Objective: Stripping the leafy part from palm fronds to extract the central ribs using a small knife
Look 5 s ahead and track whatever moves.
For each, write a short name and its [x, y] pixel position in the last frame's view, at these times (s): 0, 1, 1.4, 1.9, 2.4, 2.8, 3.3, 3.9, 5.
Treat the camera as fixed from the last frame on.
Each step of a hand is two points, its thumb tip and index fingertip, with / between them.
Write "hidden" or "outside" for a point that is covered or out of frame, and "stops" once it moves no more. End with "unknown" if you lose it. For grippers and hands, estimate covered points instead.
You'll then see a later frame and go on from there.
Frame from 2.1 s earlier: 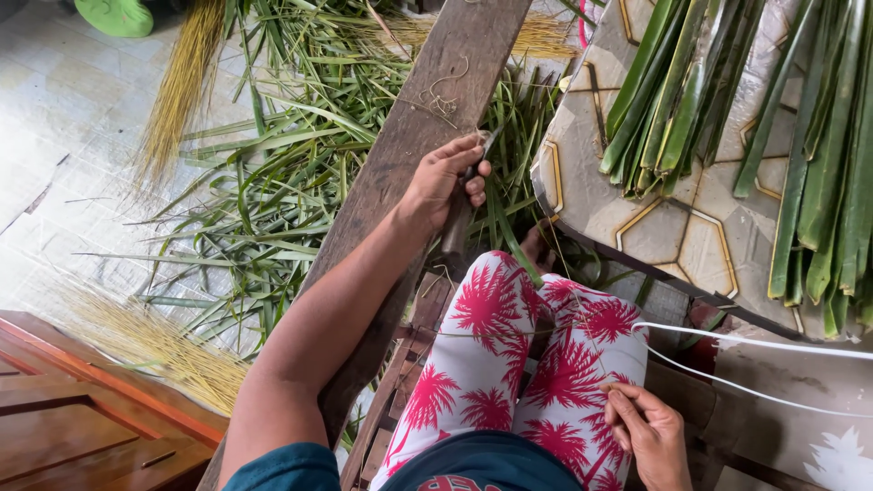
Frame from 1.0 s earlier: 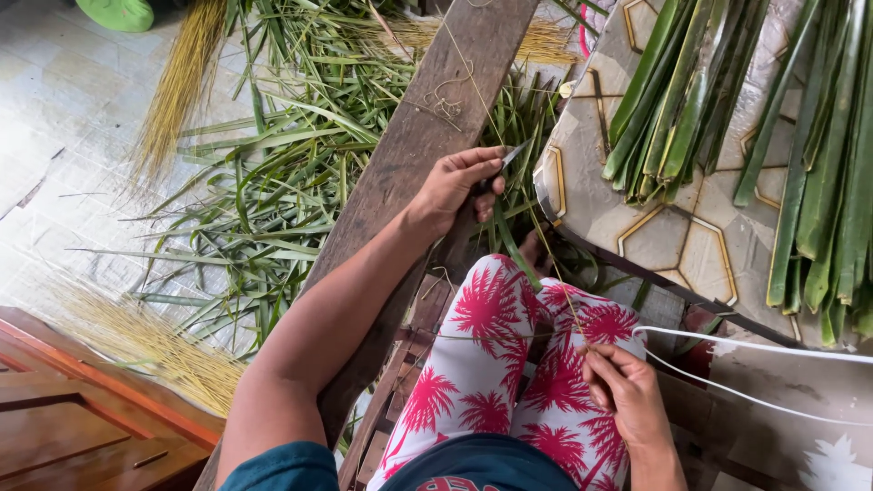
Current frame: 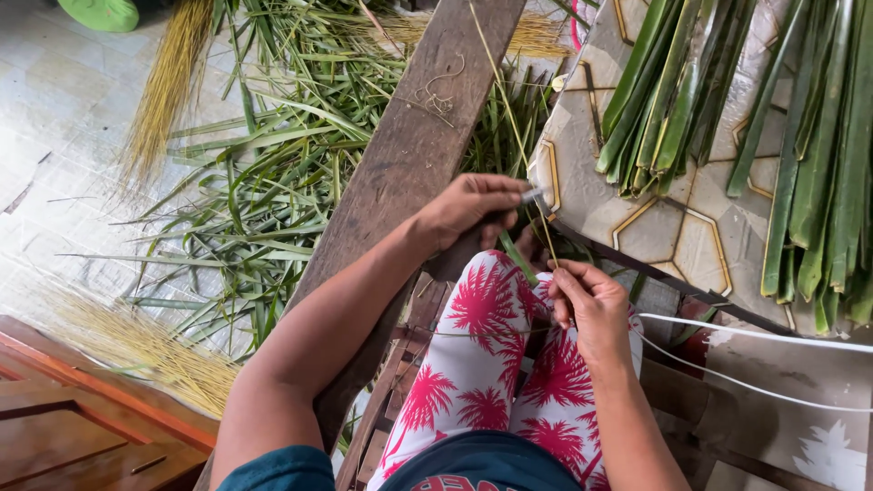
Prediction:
small knife: [491, 226] [477, 205] [481, 202] [491, 233] [478, 194] [505, 241] [469, 188] [474, 183] [490, 228]
thin palm rib: [514, 134] [505, 140] [525, 144] [523, 134] [513, 135] [520, 122] [490, 145] [481, 148] [702, 217]
left hand: [513, 198]/[525, 189] [496, 173]/[505, 161] [491, 163]/[498, 153] [518, 205]/[531, 196] [489, 159]/[497, 147] [528, 219]/[539, 209] [473, 149]/[477, 137] [494, 160]/[489, 167] [517, 235]/[516, 230]
right hand: [559, 273]/[554, 264] [551, 276]/[548, 263] [561, 275]/[558, 262] [552, 256]/[552, 243] [552, 265]/[551, 253] [549, 235]/[552, 229] [542, 271]/[542, 268] [526, 267]/[524, 267] [568, 227]/[575, 218]

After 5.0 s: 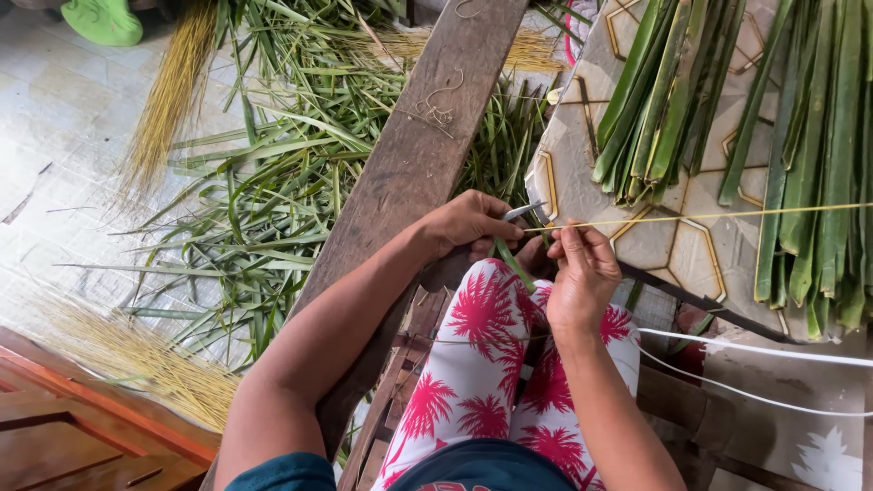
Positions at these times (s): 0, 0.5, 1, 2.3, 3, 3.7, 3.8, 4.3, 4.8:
small knife: [488, 230] [483, 226] [488, 215] [494, 217] [498, 221] [500, 221] [500, 220] [495, 218] [488, 207]
thin palm rib: [696, 217] [702, 245] [695, 226] hidden [585, 311] [561, 253] [559, 254] [551, 249] [537, 264]
left hand: [515, 237]/[514, 233] [518, 220]/[508, 225] [525, 208]/[505, 217] [506, 188]/[513, 196] [513, 197]/[517, 204] [520, 202]/[533, 187] [518, 203]/[531, 188] [515, 197]/[526, 183] [506, 184]/[514, 170]
right hand: [565, 228]/[572, 220] [606, 417]/[586, 400] unknown

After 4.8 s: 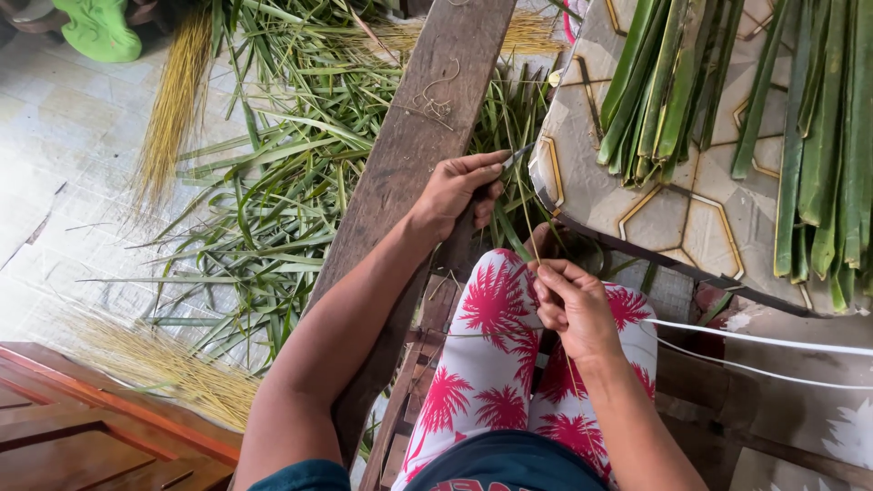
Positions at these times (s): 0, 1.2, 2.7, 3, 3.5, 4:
small knife: [482, 194] [486, 201] [457, 173] [490, 230] [484, 213] [445, 173]
thin palm rib: [535, 248] [557, 223] [536, 240] [548, 240] [537, 238] [521, 265]
left hand: [498, 168]/[505, 153] [500, 178]/[510, 163] [466, 138]/[470, 119] [516, 204]/[528, 192] [500, 180]/[510, 170] [457, 138]/[463, 128]
right hand: [543, 266]/[534, 261] [564, 218]/[558, 213] [546, 264]/[541, 261] [550, 231]/[544, 227] [541, 253]/[535, 251] [545, 312]/[535, 306]

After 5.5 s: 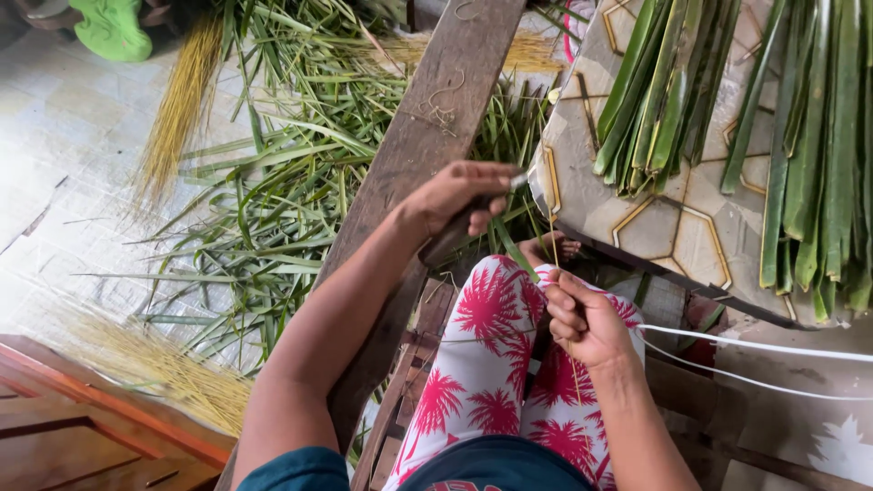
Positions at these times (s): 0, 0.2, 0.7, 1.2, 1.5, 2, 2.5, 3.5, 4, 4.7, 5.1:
small knife: [476, 211] [486, 229] [458, 190] [489, 234] [476, 210] [445, 182] [477, 210] [474, 209] [411, 166] [427, 171] [472, 206]
thin palm rib: [557, 256] [544, 245] [525, 243] [547, 230] [529, 217] [521, 218] [529, 219] [526, 220] [498, 199] [495, 199] [522, 194]
left hand: [500, 179]/[515, 167] [513, 211]/[529, 203] [477, 157]/[486, 146] [513, 211]/[526, 199] [495, 179]/[506, 166] [465, 148]/[470, 136] [499, 184]/[509, 174] [497, 185]/[507, 173] [434, 130]/[438, 116] [448, 134]/[454, 119] [497, 183]/[510, 169]
right hand: [562, 280]/[549, 276] [556, 272]/[542, 267] [548, 303]/[535, 299] [553, 253]/[546, 248] [538, 250]/[532, 243] [543, 275]/[537, 269] [542, 266]/[539, 257] [542, 273]/[541, 263] [541, 286]/[538, 278] [536, 281]/[530, 273] [540, 256]/[541, 249]

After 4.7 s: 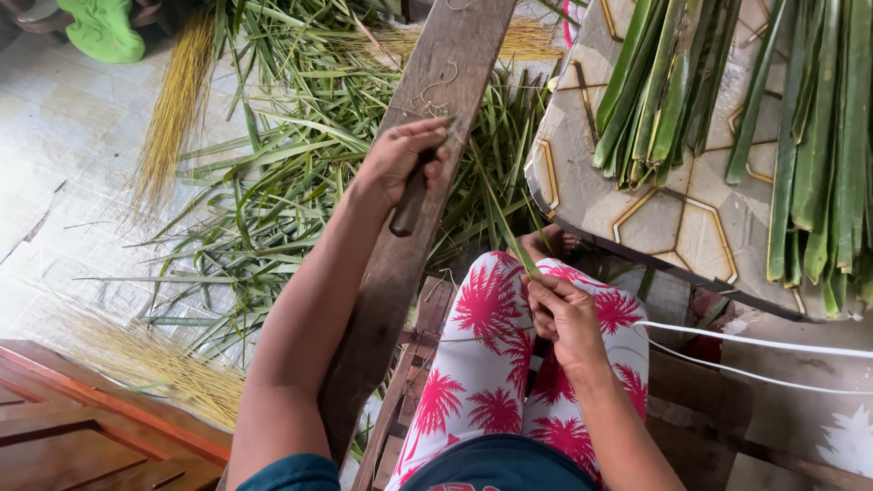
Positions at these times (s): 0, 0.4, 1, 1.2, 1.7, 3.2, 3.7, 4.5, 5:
small knife: [421, 170] [467, 206] [421, 159] [443, 181] [439, 200] [75, 298] [130, 415] [135, 402] [165, 342]
thin palm rib: [491, 198] [518, 192] [492, 198] [502, 211] [524, 189] [70, 248] hidden hidden hidden
left hand: [441, 132]/[447, 117] [492, 181]/[505, 166] [435, 124]/[442, 111] [460, 142]/[462, 129] [473, 116]/[454, 114] [102, 285]/[94, 301] [154, 387]/[151, 402] [152, 362]/[140, 382] [175, 306]/[185, 316]
right hand: [534, 280]/[528, 272] [537, 255]/[539, 248] [539, 293]/[539, 283] [542, 290]/[543, 280] [536, 275]/[535, 268] [534, 312]/[525, 304] [530, 311]/[520, 301] [475, 349]/[463, 325] [464, 350]/[455, 312]

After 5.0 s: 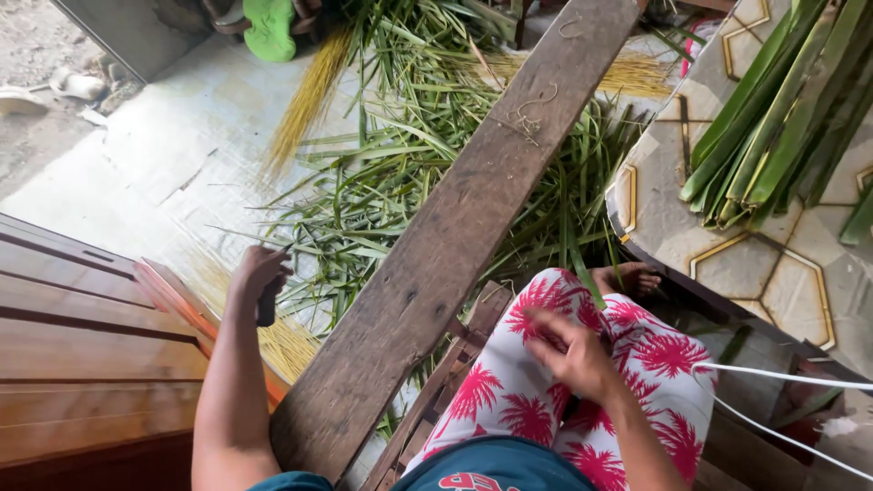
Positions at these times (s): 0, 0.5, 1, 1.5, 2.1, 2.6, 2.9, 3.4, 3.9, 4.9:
small knife: [271, 284] [520, 196] [574, 217] [571, 212] [569, 217] [567, 213] [564, 215] [591, 210] [672, 175] [549, 143]
green palm leaflet: [861, 215] [861, 215] [861, 215] [861, 215] [861, 215] outside outside outside [673, 18] [574, 30]
left hand: [286, 256]/[291, 266] [544, 168]/[555, 179] [594, 189]/[609, 199] [588, 184]/[604, 190] [587, 190]/[600, 196] [585, 187]/[600, 194] [586, 188]/[600, 195] [632, 188]/[638, 195] [709, 143]/[708, 156] [580, 110]/[577, 117]
right hand: [529, 352]/[528, 315] [579, 388]/[553, 369] [582, 397]/[561, 375] outside [828, 204]/[849, 210] [845, 209]/[855, 220] [856, 218]/[858, 210] outside [783, 222]/[758, 211] [665, 240]/[657, 229]

